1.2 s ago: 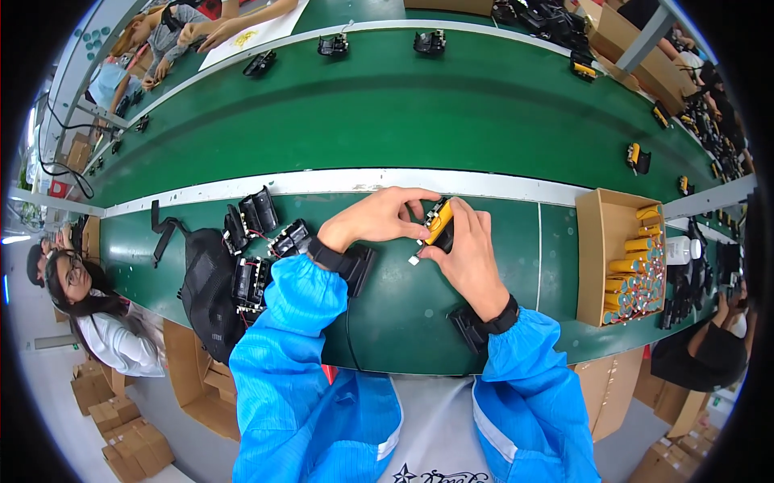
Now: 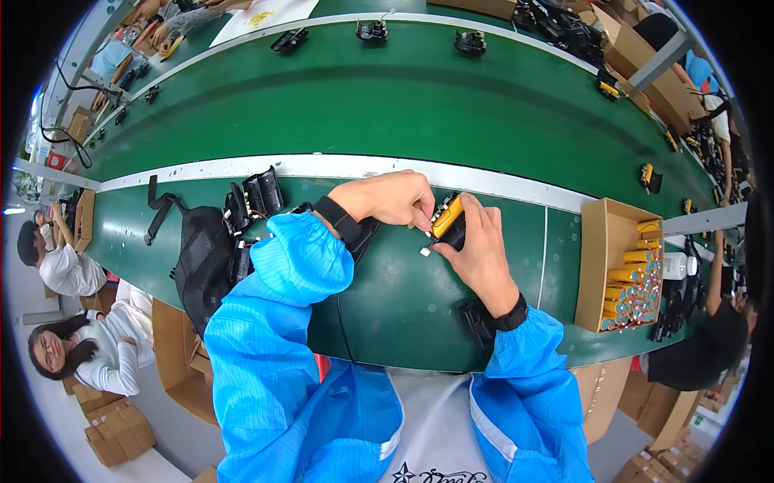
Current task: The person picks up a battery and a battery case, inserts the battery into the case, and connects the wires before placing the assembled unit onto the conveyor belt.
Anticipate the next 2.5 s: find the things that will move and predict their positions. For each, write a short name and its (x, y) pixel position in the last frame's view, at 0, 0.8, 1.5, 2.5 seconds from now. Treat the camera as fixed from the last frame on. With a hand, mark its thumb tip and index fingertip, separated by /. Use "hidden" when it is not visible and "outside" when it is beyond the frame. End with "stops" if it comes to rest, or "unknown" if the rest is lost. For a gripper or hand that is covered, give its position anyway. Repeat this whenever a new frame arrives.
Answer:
black battery case with yellow battery: (449, 221) (451, 219) (457, 213) (493, 58)
yellow cylindrical battery: hidden hidden (647, 252) (609, 392)
left hand: (424, 230)/(425, 224) (424, 233)/(425, 203) (449, 216)/(441, 183) (479, 59)/(479, 56)
right hand: (439, 250)/(463, 195) (442, 250)/(464, 193) (643, 250)/(647, 245) (648, 390)/(644, 382)

